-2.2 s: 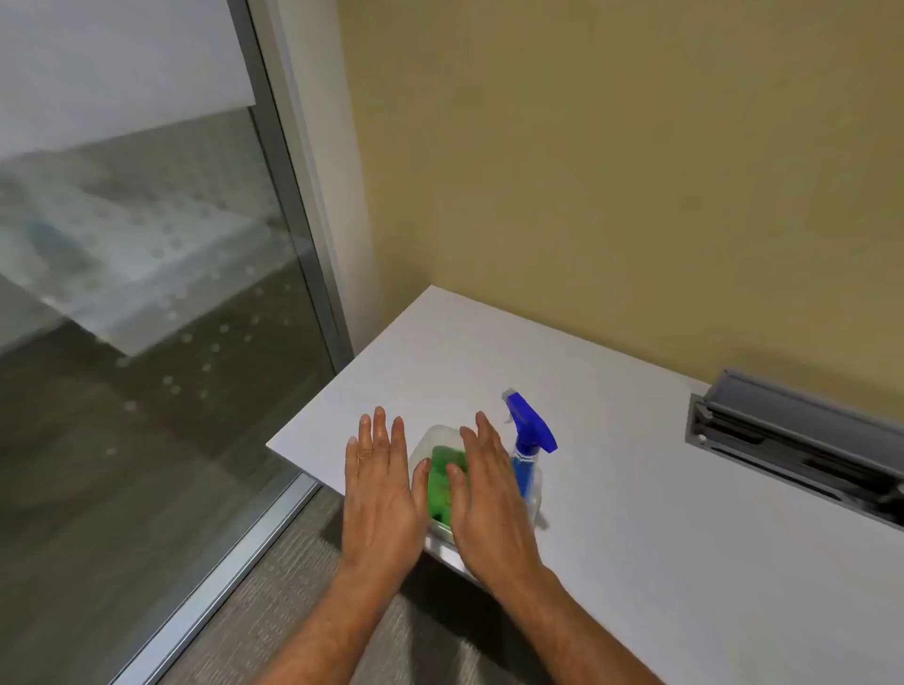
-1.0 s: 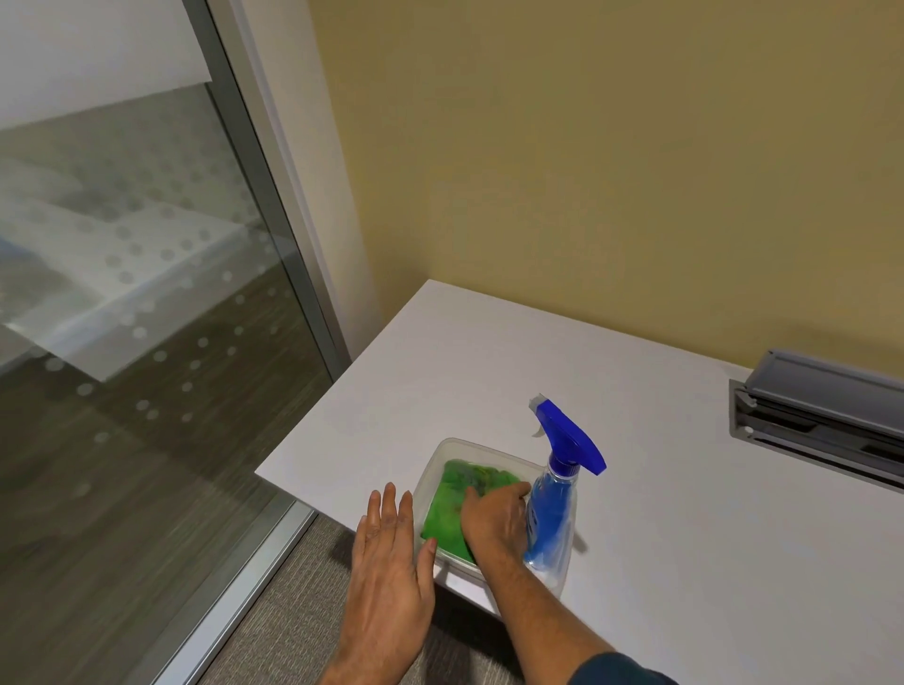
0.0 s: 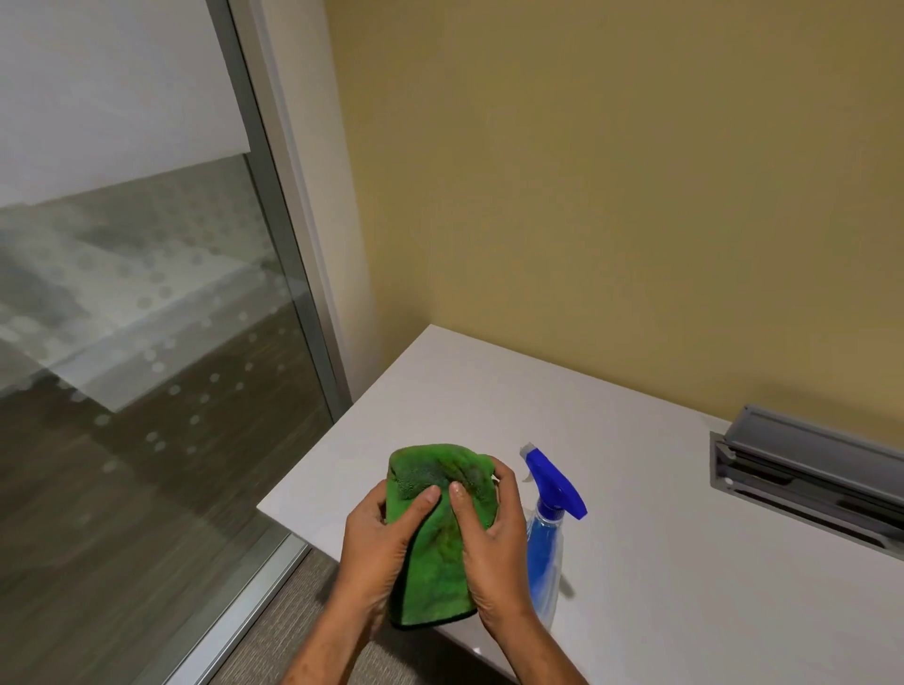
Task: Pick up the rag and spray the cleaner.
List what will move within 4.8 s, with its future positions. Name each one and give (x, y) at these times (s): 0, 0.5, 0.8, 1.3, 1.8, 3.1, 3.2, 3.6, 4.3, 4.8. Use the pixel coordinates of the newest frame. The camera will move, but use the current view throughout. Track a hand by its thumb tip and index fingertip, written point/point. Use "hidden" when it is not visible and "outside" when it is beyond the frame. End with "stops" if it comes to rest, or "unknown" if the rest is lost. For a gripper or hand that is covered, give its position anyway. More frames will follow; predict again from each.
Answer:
green rag: (439, 530) (436, 475) (423, 480) (390, 440) (387, 431) (375, 414) (376, 416) (377, 422) (270, 448) outside
blue spray bottle: (545, 534) (545, 534) (537, 531) (506, 505) (489, 486) (536, 527) (540, 530) (540, 531) (521, 563) hidden
left hand: (437, 495)/(430, 478) (402, 444)/(403, 431) (387, 455)/(387, 442) (362, 424)/(363, 406) (363, 413)/(365, 393) (334, 412)/(339, 396) (334, 413)/(340, 396) (332, 418)/(339, 400) (225, 409)/(262, 394) outside
right hand: (455, 486)/(478, 459) (527, 512)/(583, 503) (504, 488)/(511, 463) (466, 462)/(468, 455) (442, 450)/(452, 453) (508, 485)/(515, 473) (514, 487)/(521, 476) (518, 489)/(528, 479) (288, 408)/(364, 334) outside

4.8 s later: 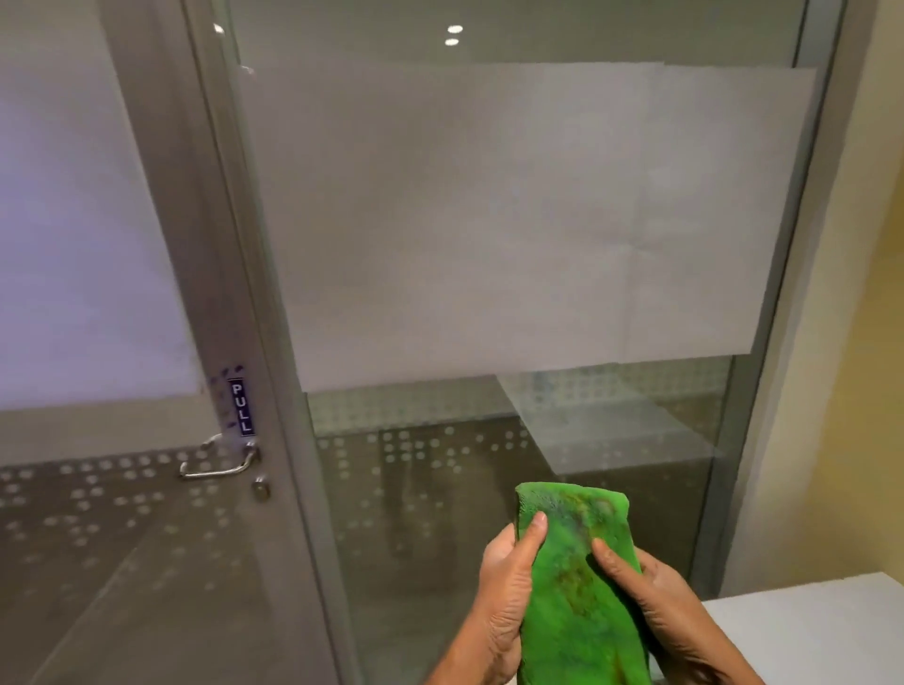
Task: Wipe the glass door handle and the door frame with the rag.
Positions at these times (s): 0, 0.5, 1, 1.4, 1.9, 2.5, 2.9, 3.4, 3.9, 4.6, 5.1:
green rag: (576, 586) (279, 536) (206, 483) (200, 463) (232, 364) (231, 384) (242, 426) (196, 427) (254, 426) (240, 454) (220, 463)
left hand: (556, 524)/(570, 531) (272, 478)/(283, 485) (174, 444)/(183, 422) (185, 438)/(191, 431) (168, 383)/(156, 353) (172, 379)/(177, 338) (186, 369)/(184, 339) (201, 369)/(188, 338) stops
right hand: (585, 559)/(575, 557) (271, 504)/(274, 505) (213, 443)/(223, 446) (204, 430)/(214, 426) (213, 386)/(234, 363) (216, 398)/(225, 375) (214, 436)/(220, 420) (216, 413)/(208, 406) (228, 444)/(235, 420) (256, 450)/(239, 446) (188, 491)/(205, 467)

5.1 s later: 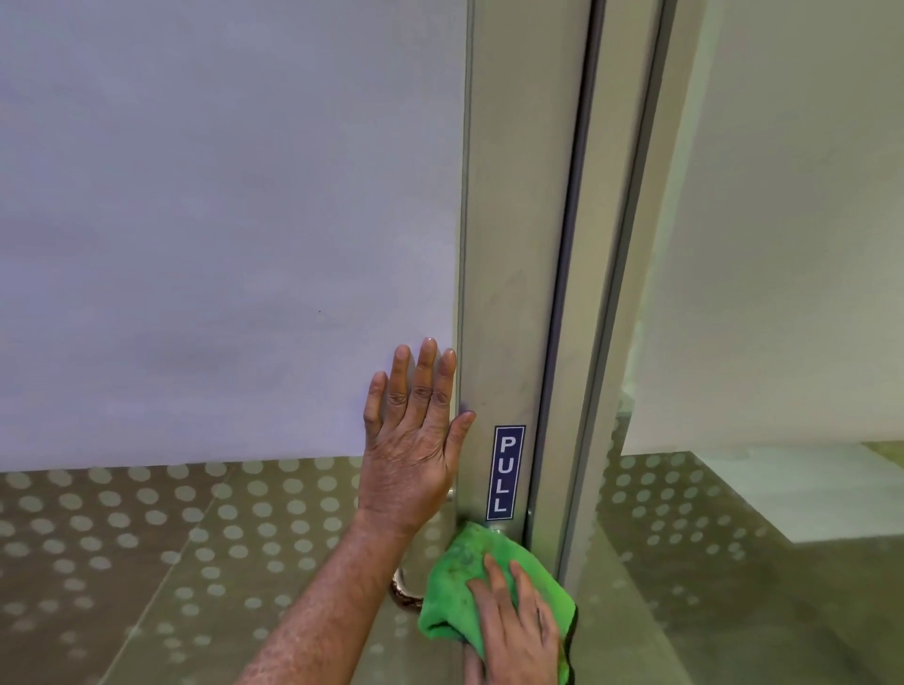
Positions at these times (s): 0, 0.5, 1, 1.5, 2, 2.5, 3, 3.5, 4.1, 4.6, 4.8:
green rag: (492, 593) (485, 606) (507, 593) (492, 587) (498, 590) (493, 590) (528, 663) outside outside hidden hidden
left hand: (460, 405)/(438, 349) (462, 407)/(436, 348) (463, 406)/(436, 347) (463, 406)/(437, 348) (465, 408)/(438, 349) (462, 414)/(437, 352) (474, 485)/(459, 417) (568, 590)/(522, 506) outside unknown
right hand: (451, 660)/(460, 598) (375, 676)/(382, 616) (464, 652)/(446, 629) outside/(421, 619) (432, 584)/(414, 578) (488, 648)/(454, 573) (551, 636)/(542, 594) (588, 642)/(567, 597) outside unknown

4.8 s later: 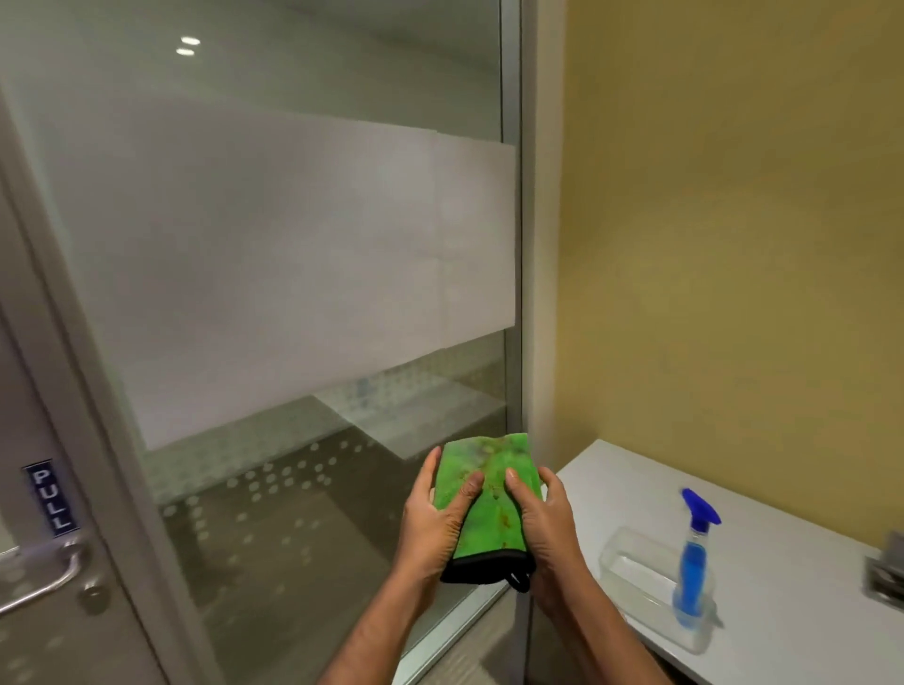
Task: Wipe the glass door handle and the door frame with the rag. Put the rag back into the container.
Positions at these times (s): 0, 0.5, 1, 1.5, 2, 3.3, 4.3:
green rag: (487, 508) (578, 485) (620, 468) (621, 515) (628, 532) (637, 557) (637, 559)
left hand: (487, 474)/(445, 444) (574, 455)/(542, 438) (607, 489)/(597, 423) (622, 510)/(614, 519) (620, 552)/(616, 537) (626, 562)/(632, 539) (635, 565)/(636, 549)
right hand: (501, 472)/(520, 461) (582, 527)/(596, 461) (626, 494)/(637, 471) (633, 557)/(633, 524) (633, 521)/(648, 548) (660, 573)/(653, 575) (631, 563)/(632, 579)

